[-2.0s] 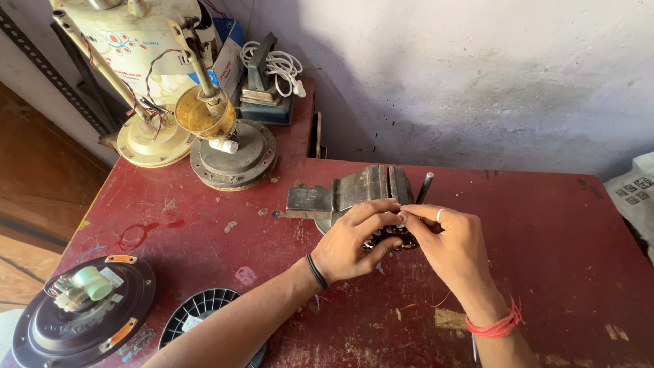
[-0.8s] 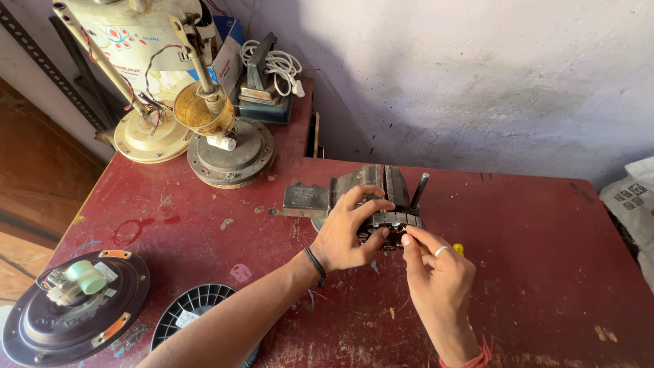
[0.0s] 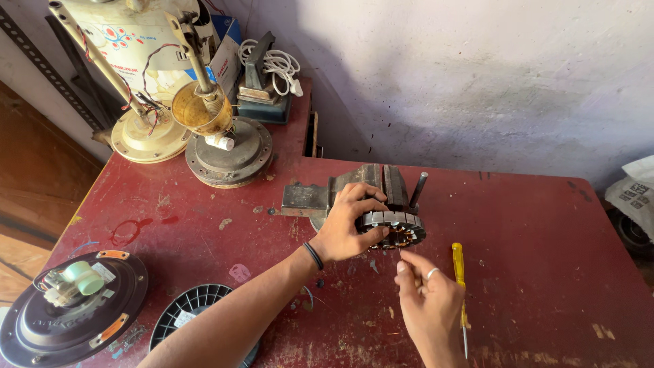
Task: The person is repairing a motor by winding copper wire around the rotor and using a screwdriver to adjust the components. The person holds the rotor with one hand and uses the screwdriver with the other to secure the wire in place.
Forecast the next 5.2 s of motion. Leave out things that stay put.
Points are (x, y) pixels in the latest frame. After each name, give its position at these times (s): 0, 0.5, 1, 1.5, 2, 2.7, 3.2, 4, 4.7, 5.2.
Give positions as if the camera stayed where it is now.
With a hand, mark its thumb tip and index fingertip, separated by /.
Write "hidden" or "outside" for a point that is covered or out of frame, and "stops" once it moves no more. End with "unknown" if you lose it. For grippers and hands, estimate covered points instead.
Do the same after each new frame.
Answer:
round slotted motor rotor with copper windings: (390, 229) (384, 226) (383, 231) (386, 225) (383, 231) (382, 240) stops
thin copper wire: (399, 256) (383, 290) (379, 283) (374, 272) (390, 276) (413, 280) (412, 278) (411, 275) (407, 302) (388, 303)
left hand: (384, 233)/(386, 213) (384, 231)/(386, 199) (376, 236)/(385, 200) (371, 236)/(388, 197) (367, 243)/(391, 219) (384, 249)/(380, 233) (371, 235)/(380, 219) (372, 240)/(381, 214) (371, 240)/(378, 217) (376, 240)/(382, 210)
right hand: (402, 266)/(404, 252) (387, 341)/(381, 332) outside/(429, 364) (387, 241)/(407, 258) (388, 251)/(397, 250) (399, 235)/(397, 228) (392, 220)/(400, 221) (402, 230)/(405, 228) (383, 274)/(390, 272) (365, 329)/(364, 313)

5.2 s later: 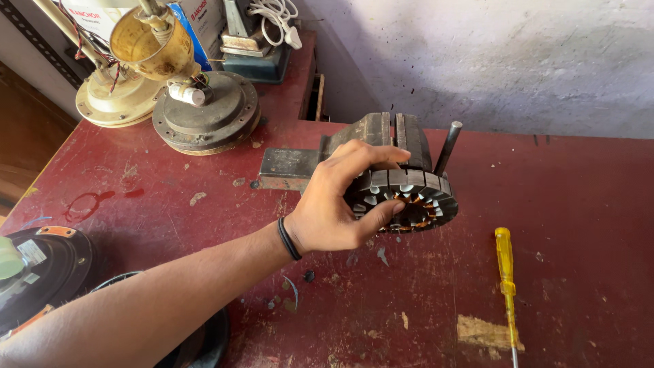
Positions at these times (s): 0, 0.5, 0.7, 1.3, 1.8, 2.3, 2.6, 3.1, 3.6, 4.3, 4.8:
yellow screwdriver: (508, 288) (508, 288) (508, 288) (508, 288) outside (518, 105) (506, 108) (490, 140) (484, 56) (473, 66) (472, 61)
thin copper wire: (411, 304) (379, 299) stops
left hand: (393, 208)/(402, 157) (390, 201)/(401, 141) (389, 202)/(400, 140) (397, 202)/(398, 164) (393, 206)/(401, 164) (394, 203)/(400, 160) (393, 202)/(399, 160) (392, 204)/(396, 162) (395, 206)/(388, 160) (397, 212)/(405, 196) (401, 206)/(405, 194)
right hand: (370, 352)/(371, 325) (405, 206)/(411, 181) (428, 209)/(431, 173) (489, 328)/(510, 337) (608, 149)/(599, 132) (455, 146)/(464, 126) (446, 150)/(456, 132) (436, 172)/(436, 165) (446, 102)/(439, 96) (430, 119)/(426, 116) (427, 116)/(426, 120)

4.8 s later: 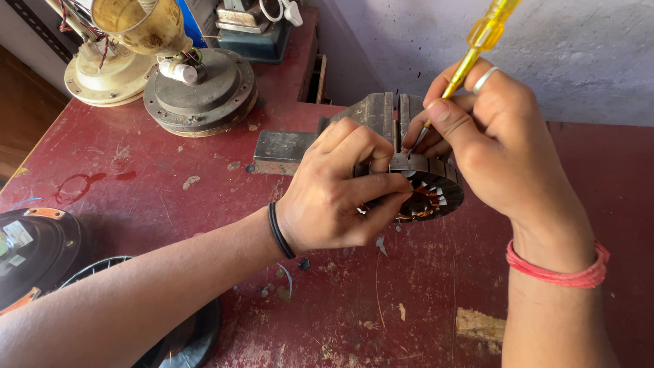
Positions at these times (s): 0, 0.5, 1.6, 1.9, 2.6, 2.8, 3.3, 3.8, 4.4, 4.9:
round slotted motor rotor with copper windings: (412, 188) (410, 188) (401, 186) (395, 188) (400, 186) (401, 186) (404, 188) (410, 190) stops
yellow screwdriver: (483, 37) (453, 37) (486, 85) (470, 128) (527, 105) (543, 123) (581, 47) (494, 58) (492, 56) (486, 58)
left hand: (399, 199)/(403, 186) (398, 198)/(403, 186) (395, 193)/(395, 125) (392, 193)/(392, 132) (397, 190)/(390, 128) (394, 191)/(391, 131) (391, 202)/(391, 182) (394, 206)/(399, 193) stops
right hand: (430, 102)/(429, 105) (415, 108)/(415, 111) (427, 140)/(426, 132) (417, 162)/(412, 153) (442, 154)/(436, 149) (449, 163)/(442, 157) (503, 86)/(490, 93) (439, 112)/(427, 116) (435, 110)/(430, 120) (436, 114)/(432, 120)

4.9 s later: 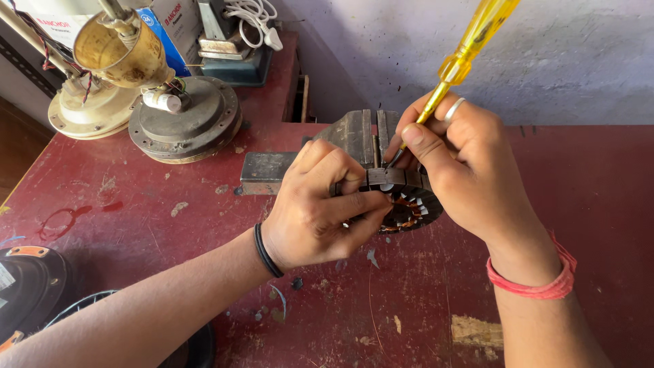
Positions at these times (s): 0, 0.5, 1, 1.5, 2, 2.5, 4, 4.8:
round slotted motor rotor with copper windings: (393, 199) (393, 198) (393, 201) (386, 202) (375, 205) (383, 200) (395, 173) (410, 194)
yellow screwdriver: (454, 72) (472, 70) (472, 76) (465, 93) (429, 138) (491, 129) (526, 146) (533, 245)
left hand: (379, 215)/(384, 202) (381, 212)/(384, 203) (381, 214)/(384, 201) (382, 212)/(376, 152) (378, 210)/(373, 148) (378, 206)/(366, 147) (386, 192)/(376, 125) (352, 205)/(383, 132)
right hand: (410, 128)/(407, 133) (420, 121)/(415, 128) (425, 118)/(418, 129) (412, 148)/(406, 146) (381, 183)/(382, 178) (421, 173)/(415, 172) (519, 193)/(519, 196) (537, 278)/(548, 277)

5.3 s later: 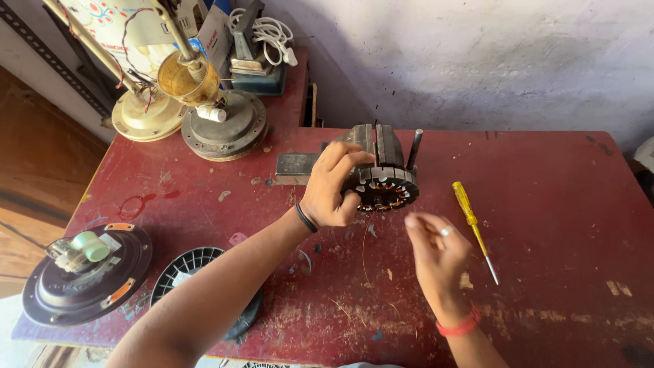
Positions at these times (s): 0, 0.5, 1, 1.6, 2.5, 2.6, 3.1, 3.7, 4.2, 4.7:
thin copper wire: (364, 250) (370, 259) (395, 207) hidden hidden hidden (406, 180) (393, 173) (403, 180) (403, 194)
left hand: (349, 196)/(368, 157) (356, 215)/(386, 193) (378, 208)/(375, 199) (372, 192)/(369, 177) (357, 195)/(376, 161) (356, 195)/(375, 162) (361, 196)/(377, 162) (360, 194)/(374, 165) (362, 192)/(378, 157) (366, 191)/(379, 166)
right hand: (411, 222)/(412, 217) (383, 210)/(382, 209) (400, 210)/(400, 207) (379, 167)/(381, 161) (381, 201)/(383, 199) (383, 199)/(385, 199) (399, 184)/(401, 182) (393, 175)/(395, 173) (401, 186)/(403, 183) (402, 197)/(403, 200)

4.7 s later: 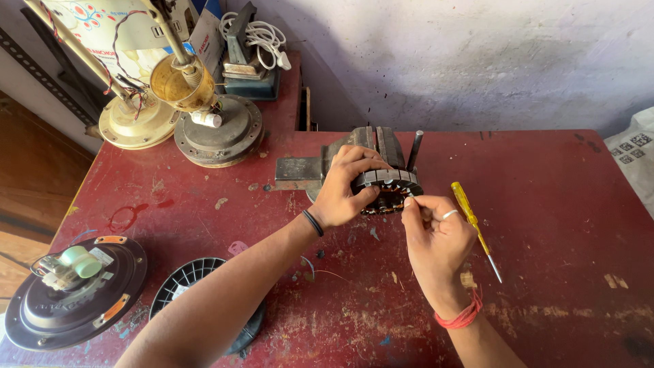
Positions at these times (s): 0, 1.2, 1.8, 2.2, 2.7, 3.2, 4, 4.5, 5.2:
thin copper wire: (407, 196) (387, 238) (385, 251) (384, 260) (382, 272) (402, 195) (392, 183) (399, 189) (402, 203)
left hand: (373, 195)/(385, 169) (380, 197)/(381, 174) (384, 197)/(378, 174) (365, 205)/(378, 165) (373, 217)/(386, 201) (383, 204)/(379, 190) (373, 196)/(381, 170) (369, 192)/(381, 164) (373, 196)/(387, 170)
right hand: (410, 200)/(411, 202) (384, 275)/(385, 278) (387, 319)/(389, 314) (384, 204)/(385, 200) (386, 255)/(384, 251) (409, 210)/(410, 202) (394, 189)/(396, 180) (403, 199)/(405, 192) (408, 208)/(411, 202)

